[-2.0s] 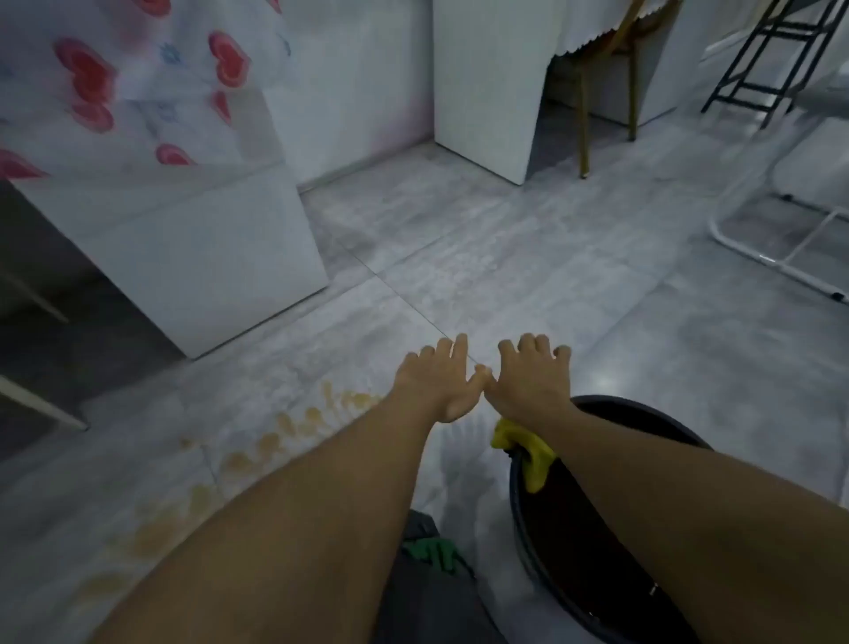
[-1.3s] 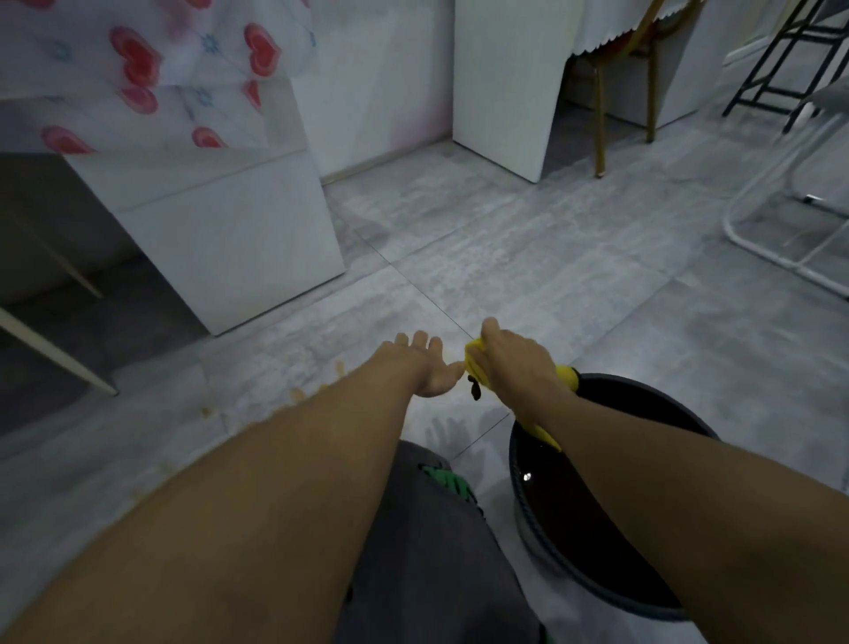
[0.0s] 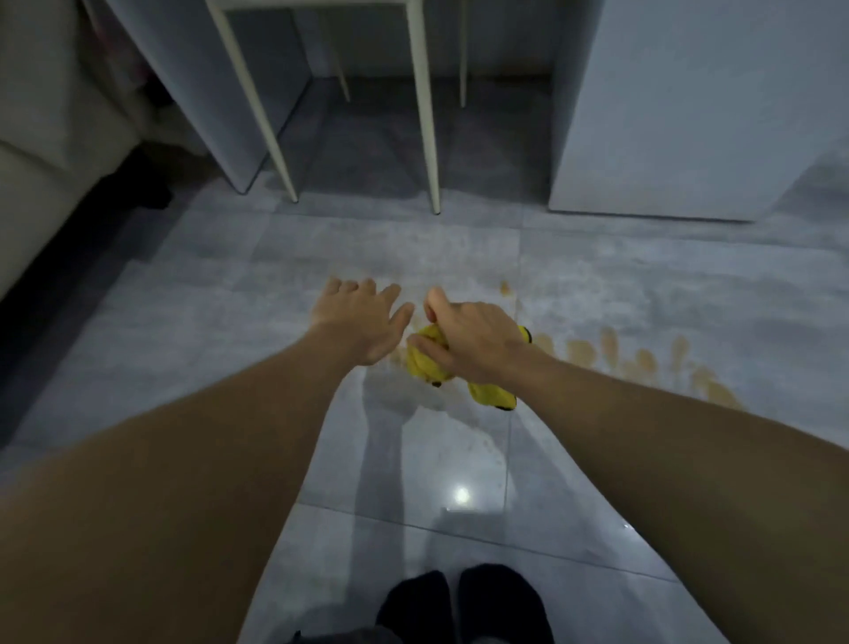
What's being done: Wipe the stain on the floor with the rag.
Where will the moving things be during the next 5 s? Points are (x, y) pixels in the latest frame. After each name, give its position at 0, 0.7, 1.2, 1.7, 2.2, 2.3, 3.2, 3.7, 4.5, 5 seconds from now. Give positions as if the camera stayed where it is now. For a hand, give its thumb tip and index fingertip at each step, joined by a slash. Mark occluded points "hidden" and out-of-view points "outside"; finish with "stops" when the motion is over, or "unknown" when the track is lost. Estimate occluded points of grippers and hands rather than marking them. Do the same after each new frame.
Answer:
yellow rag with black trim: (467, 364) (429, 344) (424, 338) (468, 399) (488, 317) (490, 313) (527, 339) (504, 289) (540, 423) (602, 351)
left hand: (410, 305)/(393, 285) (400, 359)/(384, 333) (401, 351)/(382, 325) (437, 407)/(414, 363) (457, 321)/(444, 293) (460, 315)/(447, 289) (486, 343)/(471, 314) (464, 301)/(455, 278) (485, 424)/(481, 388) (551, 341)/(552, 313)
right hand: (412, 334)/(438, 318) (396, 358)/(412, 322) (396, 353)/(403, 319) (433, 419)/(441, 380) (453, 331)/(462, 301) (458, 325)/(466, 298) (489, 352)/(507, 322) (471, 302)/(487, 273) (488, 438)/(504, 401) (555, 350)/(575, 325)

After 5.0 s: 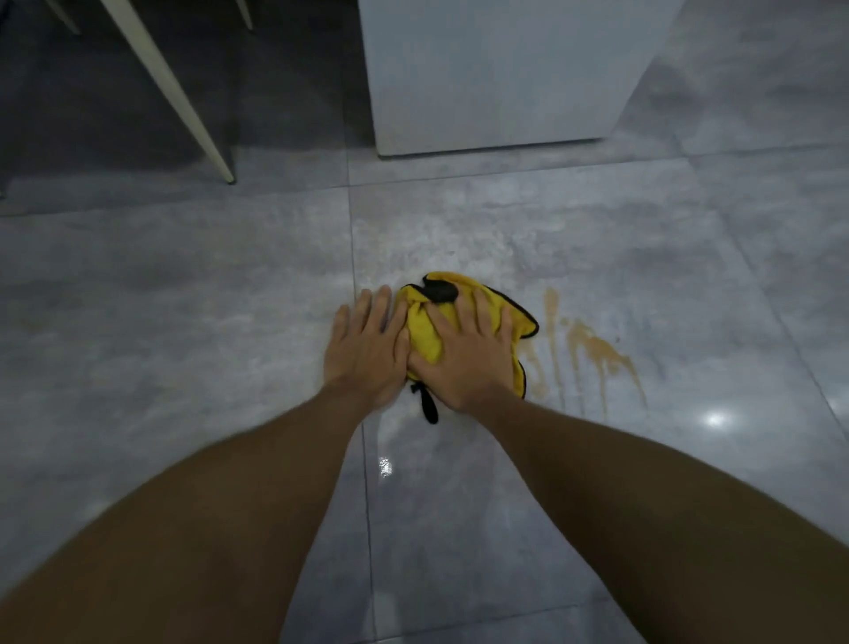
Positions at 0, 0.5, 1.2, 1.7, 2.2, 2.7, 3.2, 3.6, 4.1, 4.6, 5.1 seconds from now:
yellow rag with black trim: (463, 332) (549, 336) (666, 394) (525, 430) (321, 453) (177, 479) (276, 372) (420, 321) (581, 309) (665, 369) (595, 429)
left hand: (402, 330)/(399, 292) (492, 330)/(483, 294) (602, 391)/(589, 345) (453, 450)/(451, 399) (242, 499)/(225, 438) (92, 548)/(51, 513) (208, 398)/(182, 365) (366, 326)/(355, 291) (536, 320)/(527, 280) (617, 374)/(606, 335) (536, 438)/(517, 385)
right hand: (407, 343)/(431, 301) (495, 346)/(518, 304) (608, 399)/(636, 359) (464, 453)/(488, 408) (256, 503)/(276, 433) (102, 548)/(105, 481) (215, 404)/(227, 357) (375, 338)/(386, 294) (534, 320)/(550, 281) (603, 381)/(627, 338) (530, 440)/(557, 393)

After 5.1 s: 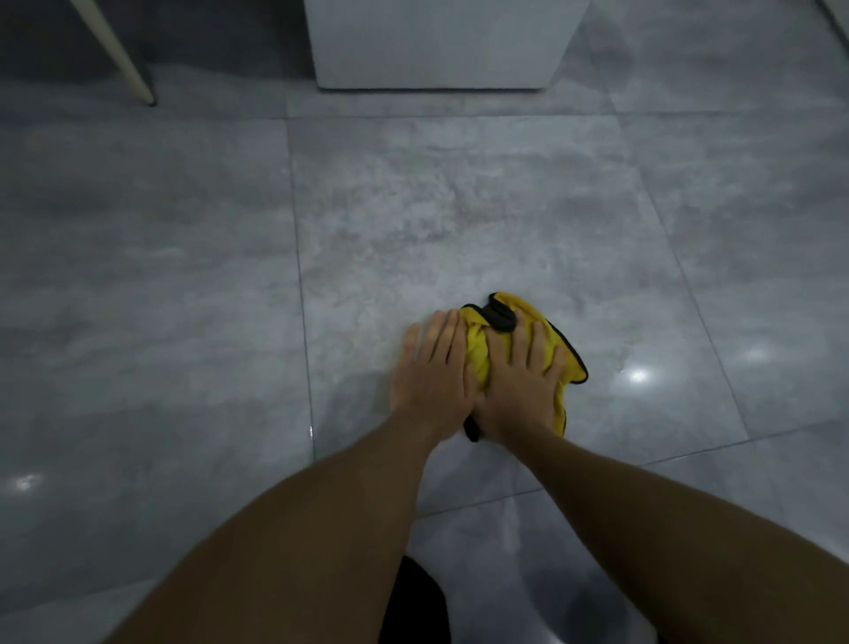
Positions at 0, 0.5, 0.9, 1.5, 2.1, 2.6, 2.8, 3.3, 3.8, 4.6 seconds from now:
yellow rag with black trim: (520, 356) (271, 372) (197, 406) (386, 270) (557, 306) (553, 373) (493, 382) (245, 373) (197, 320) (450, 286)
left hand: (468, 363)/(454, 319) (201, 406)/(169, 362) (127, 455)/(83, 421) (340, 282)/(319, 242) (514, 309)/(500, 268) (508, 374)/(498, 326) (443, 388)/(430, 337) (184, 419)/(137, 381) (139, 352)/(93, 318) (406, 296)/(390, 256)
right hand: (465, 368)/(490, 328) (207, 410)/(221, 351) (138, 460)/(131, 398) (339, 284)/(348, 243) (517, 312)/(525, 279) (506, 379)/(520, 344) (440, 398)/(456, 351) (188, 424)/(182, 366) (141, 354)/(147, 305) (409, 299)/(419, 265)

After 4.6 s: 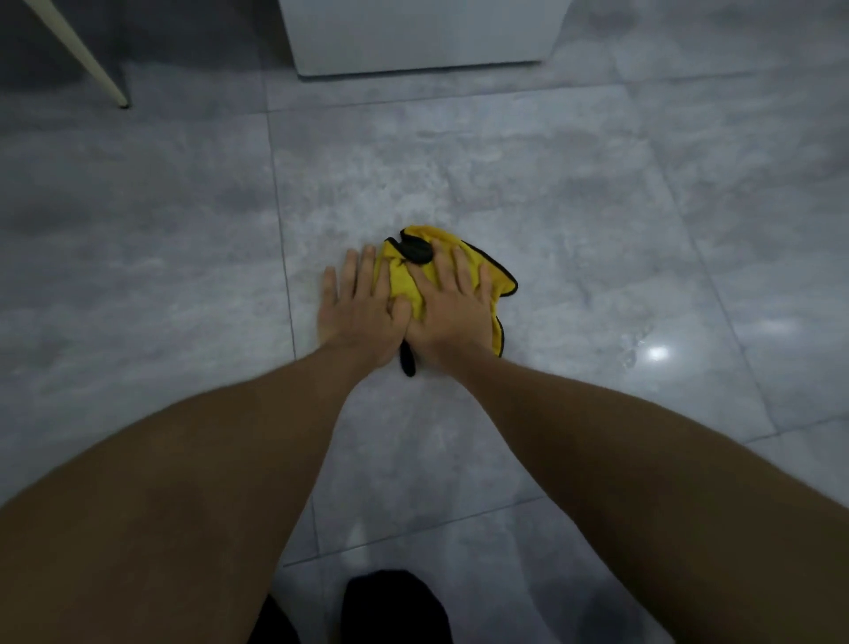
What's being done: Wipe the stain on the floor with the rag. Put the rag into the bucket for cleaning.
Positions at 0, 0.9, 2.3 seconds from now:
yellow rag with black trim: (444, 283) outside outside
left hand: (398, 296)/(380, 254) outside outside
right hand: (402, 299)/(411, 261) outside outside

